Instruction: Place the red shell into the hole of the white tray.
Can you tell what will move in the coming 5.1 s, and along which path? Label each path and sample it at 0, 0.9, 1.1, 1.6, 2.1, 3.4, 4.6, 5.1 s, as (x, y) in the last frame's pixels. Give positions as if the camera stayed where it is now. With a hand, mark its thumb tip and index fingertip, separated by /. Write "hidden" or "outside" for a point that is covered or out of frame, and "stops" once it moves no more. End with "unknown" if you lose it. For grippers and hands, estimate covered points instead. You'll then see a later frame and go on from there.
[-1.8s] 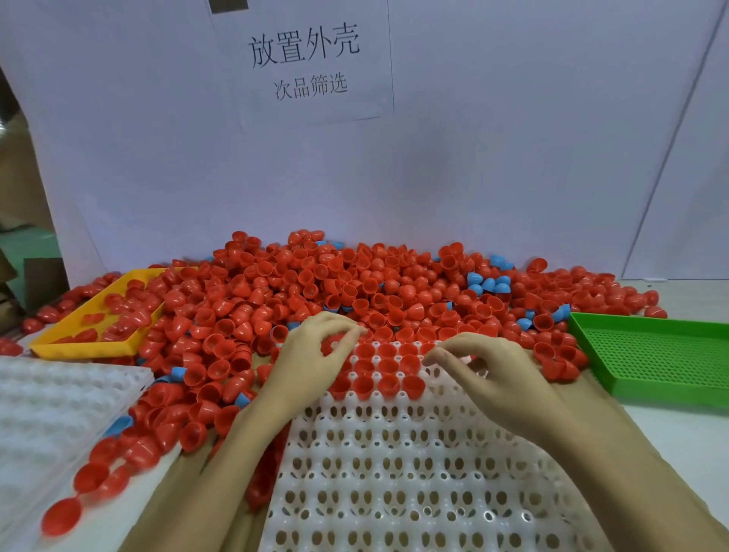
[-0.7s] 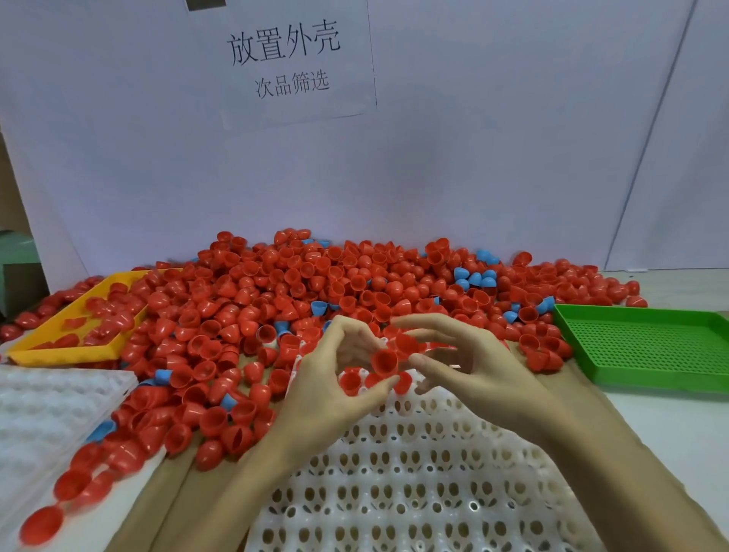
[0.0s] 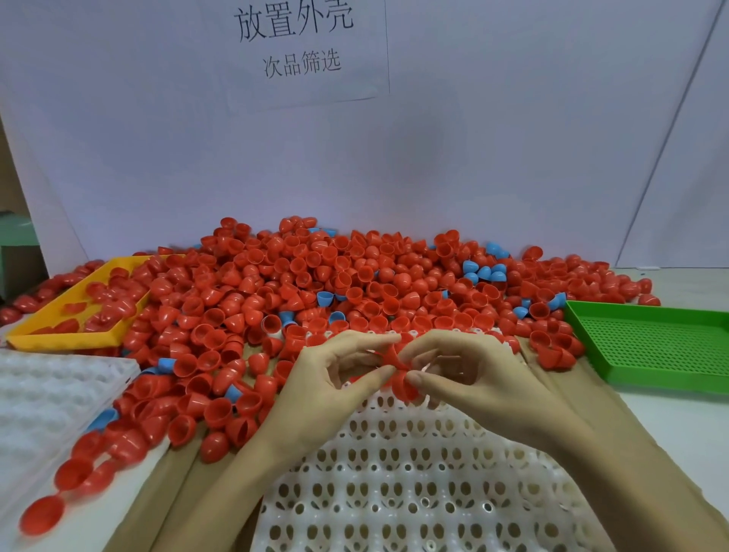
red hinged shell: (401, 371) (432, 369) stops
red hinged shell: hidden hidden hidden hidden (349, 294) (410, 367) (458, 366) (460, 367)
left hand: (390, 371)/(398, 334) (366, 365)/(366, 361) (377, 364)/(378, 364) (345, 285)/(355, 263) (366, 299)/(352, 290) (388, 363)/(405, 322) (369, 371)/(377, 366) (357, 325)/(368, 322)
right hand: (412, 376)/(401, 359) (437, 366)/(427, 360) (438, 361)/(427, 359) (439, 350)/(428, 350) (443, 345)/(430, 344) (422, 362)/(405, 347) (456, 366)/(446, 358) (462, 340)/(449, 338)

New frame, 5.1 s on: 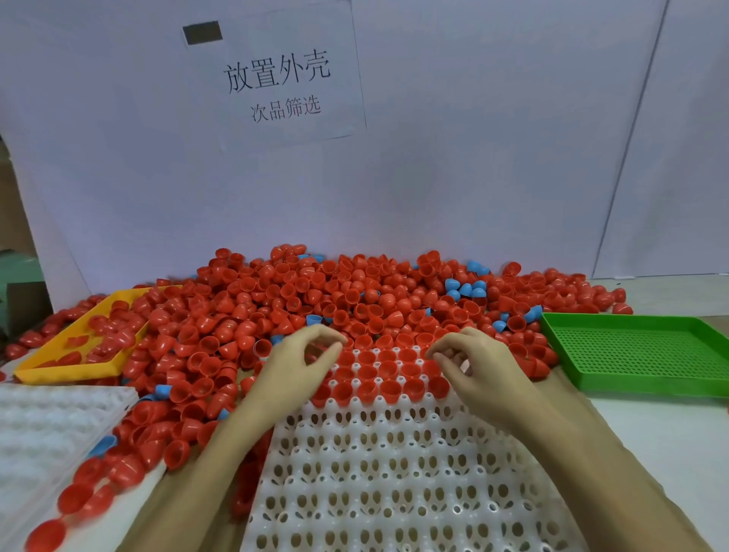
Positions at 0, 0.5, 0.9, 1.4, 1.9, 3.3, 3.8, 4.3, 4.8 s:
red hinged shell: hidden hidden (315, 313) (352, 371) (355, 364) (366, 370) (384, 378) (457, 367) (461, 379)
blue hinged shell: (313, 320) (330, 319) (343, 319) (391, 360) (415, 323) stops
left hand: (340, 346)/(350, 342) (329, 324)/(340, 308) (336, 313)/(334, 297) (382, 369)/(380, 344) (367, 367)/(368, 336) (367, 371)/(394, 355) (381, 370)/(403, 359) (346, 354)/(370, 358) (354, 370)/(377, 389)
right hand: (438, 355)/(426, 354) (438, 354)/(425, 354) (435, 351)/(421, 351) (395, 370)/(396, 342) (425, 346)/(413, 327) (396, 377)/(380, 355) (392, 383)/(395, 371) (455, 364)/(454, 356) (462, 361)/(459, 359)

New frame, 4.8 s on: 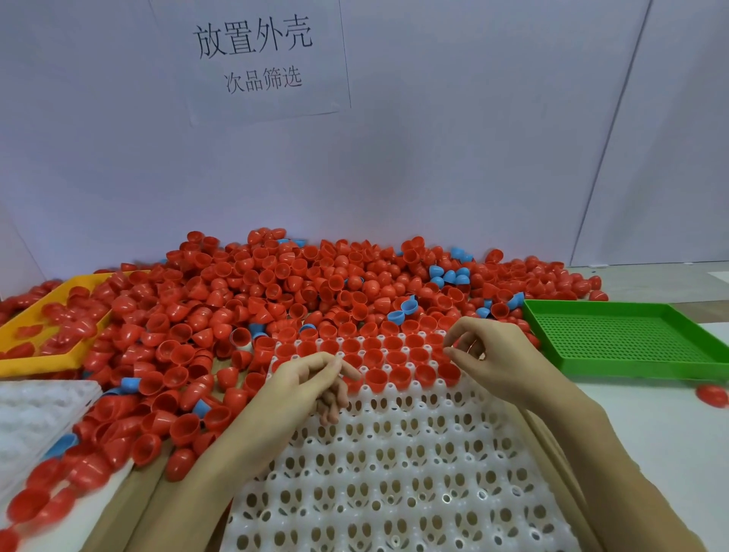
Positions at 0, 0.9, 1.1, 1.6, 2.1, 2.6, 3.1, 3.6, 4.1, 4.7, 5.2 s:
blue hinged shell: (403, 311) (413, 310) (401, 305) hidden hidden hidden (347, 320) stops
red hinged shell: hidden hidden hidden hidden hidden hidden (370, 369) (384, 361) (368, 353) (372, 361) (447, 329)
left hand: (339, 359)/(363, 378) (396, 318)/(402, 315) (393, 319)/(389, 334) (359, 289)/(346, 275) (369, 300)/(375, 294) (373, 295)/(375, 289) (389, 377)/(379, 373) (383, 364)/(368, 327) (366, 352)/(365, 330) (366, 339)/(381, 368) (342, 325)/(371, 356)
right hand: (448, 348)/(445, 346) (450, 331)/(437, 333) (450, 331)/(437, 332) (445, 331)/(433, 332) (445, 331)/(433, 333) (441, 330)/(431, 327) (403, 353)/(392, 340) (393, 366)/(383, 334) (394, 356)/(382, 333) (380, 368)/(387, 342) (452, 339)/(455, 332)

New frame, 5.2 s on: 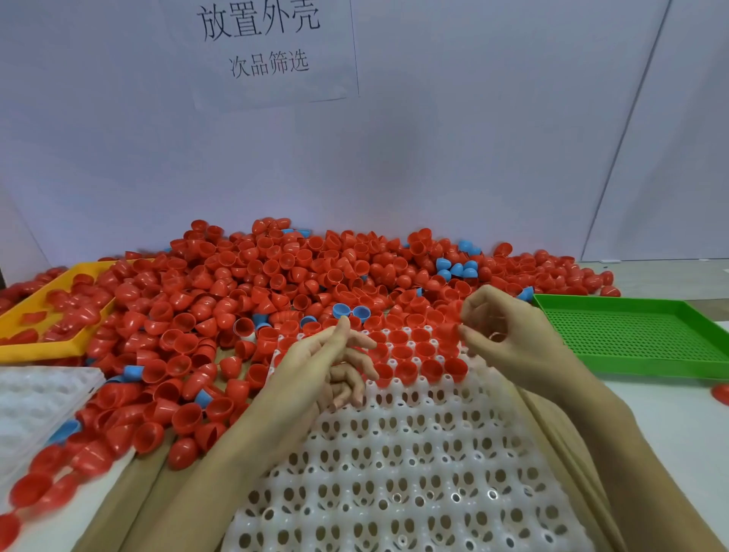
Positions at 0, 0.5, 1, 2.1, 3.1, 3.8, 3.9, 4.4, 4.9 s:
red hinged shell: (454, 322) (473, 350) (477, 359) hidden hidden hidden hidden hidden hidden
red hinged shell: hidden hidden hidden (366, 293) (397, 341) (402, 340) (404, 344) (364, 371) (278, 413)
left hand: (347, 316)/(376, 348) (313, 306)/(343, 334) (278, 306)/(299, 319) (371, 304)/(356, 292) (399, 355)/(378, 311) (393, 352)/(375, 336) (386, 344)/(388, 355) (354, 368)/(365, 356) (269, 416)/(281, 413)
right hand: (460, 333)/(463, 325) (481, 346)/(472, 341) (466, 333)/(459, 334) (453, 326)/(440, 326) (420, 324)/(393, 333) (419, 320)/(395, 328) (421, 320)/(397, 332) (415, 318)/(385, 336) (436, 313)/(414, 323)

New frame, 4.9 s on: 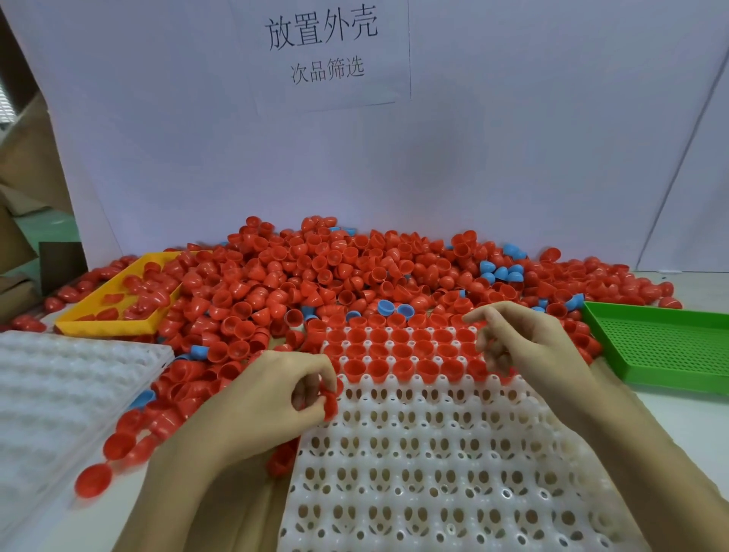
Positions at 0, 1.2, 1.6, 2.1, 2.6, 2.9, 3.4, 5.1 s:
red hinged shell: hidden hidden hidden (391, 317) (427, 354) (424, 350) (369, 362) (374, 395)
left hand: (323, 400)/(335, 398) (348, 368)/(346, 365) (325, 340)/(322, 340) (390, 342)/(379, 334) (420, 375)/(407, 354) (412, 360)/(414, 343) (363, 365)/(367, 360) (317, 303)/(334, 274)
right hand: (487, 313)/(464, 322) (492, 308)/(476, 316) (492, 308)/(477, 318) (462, 332)/(436, 318) (435, 371)/(424, 348) (430, 384)/(424, 356) (445, 353)/(428, 350) (461, 338)/(443, 341)

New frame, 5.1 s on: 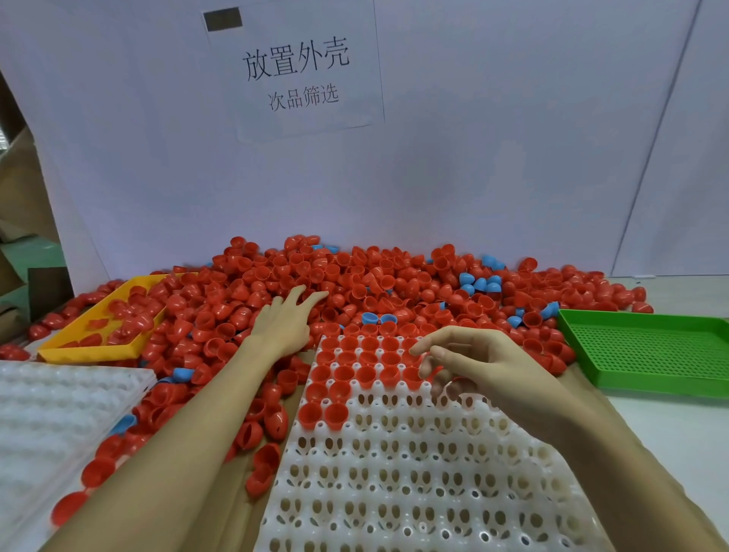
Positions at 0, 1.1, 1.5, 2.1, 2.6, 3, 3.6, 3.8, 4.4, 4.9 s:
red hinged shell: hidden (371, 350) (368, 351) (361, 364) (397, 369) (405, 353) (379, 361) (379, 361) (386, 367) (359, 373)
red hinged shell: hidden (404, 348) (416, 360) (457, 299) hidden hidden hidden hidden hidden hidden
left hand: (299, 321)/(316, 291) (387, 353)/(369, 351) (380, 357)/(364, 352) (361, 344)/(380, 328) (405, 385)/(391, 321) (400, 371)/(385, 335) (380, 358)/(409, 364) (382, 358)/(417, 358) (379, 340)/(393, 384) (356, 371)/(370, 360)
right hand: (430, 351)/(413, 355) (416, 358)/(409, 327) (418, 367)/(416, 354) (469, 328)/(480, 287) (410, 377)/(402, 347) (413, 376)/(414, 345) (416, 366)/(402, 343) (406, 377)/(392, 356) (398, 370)/(398, 369) (434, 345)/(413, 344)

